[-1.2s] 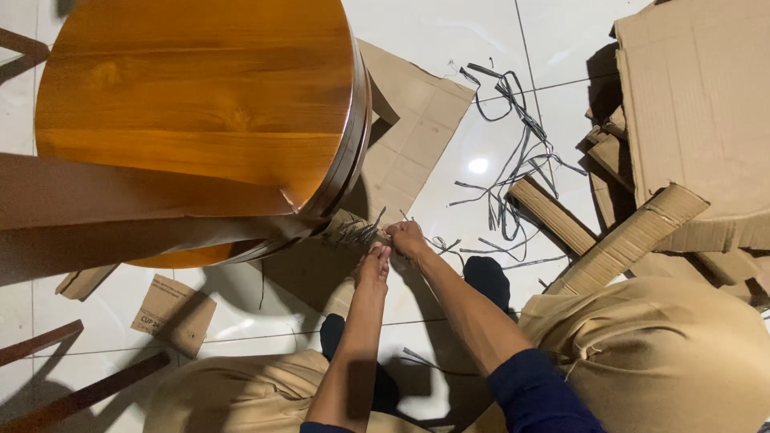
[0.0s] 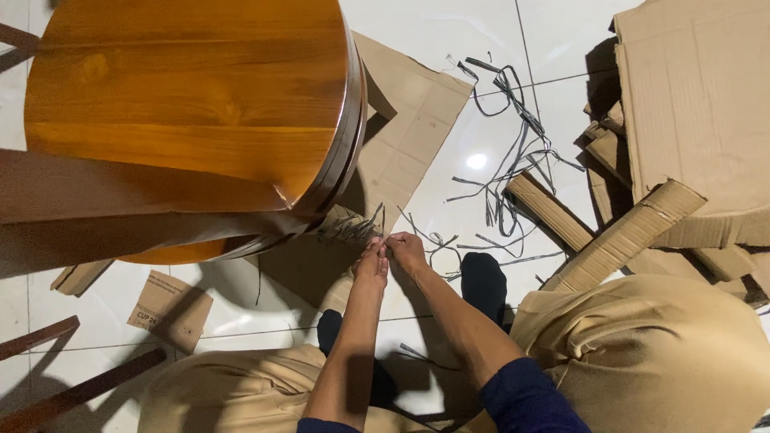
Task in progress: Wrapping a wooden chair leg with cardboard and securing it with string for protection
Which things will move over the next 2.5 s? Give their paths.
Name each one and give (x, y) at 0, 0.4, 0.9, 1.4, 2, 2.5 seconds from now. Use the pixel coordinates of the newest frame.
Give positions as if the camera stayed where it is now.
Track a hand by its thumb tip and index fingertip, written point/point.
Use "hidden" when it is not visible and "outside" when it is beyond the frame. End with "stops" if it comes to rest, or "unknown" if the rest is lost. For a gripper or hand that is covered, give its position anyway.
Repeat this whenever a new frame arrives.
right hand: (386, 241)/(386, 241) (384, 237)/(382, 238) (383, 235)/(379, 239) (385, 235)/(383, 236) (383, 236)/(379, 226) (382, 233)/(379, 228)

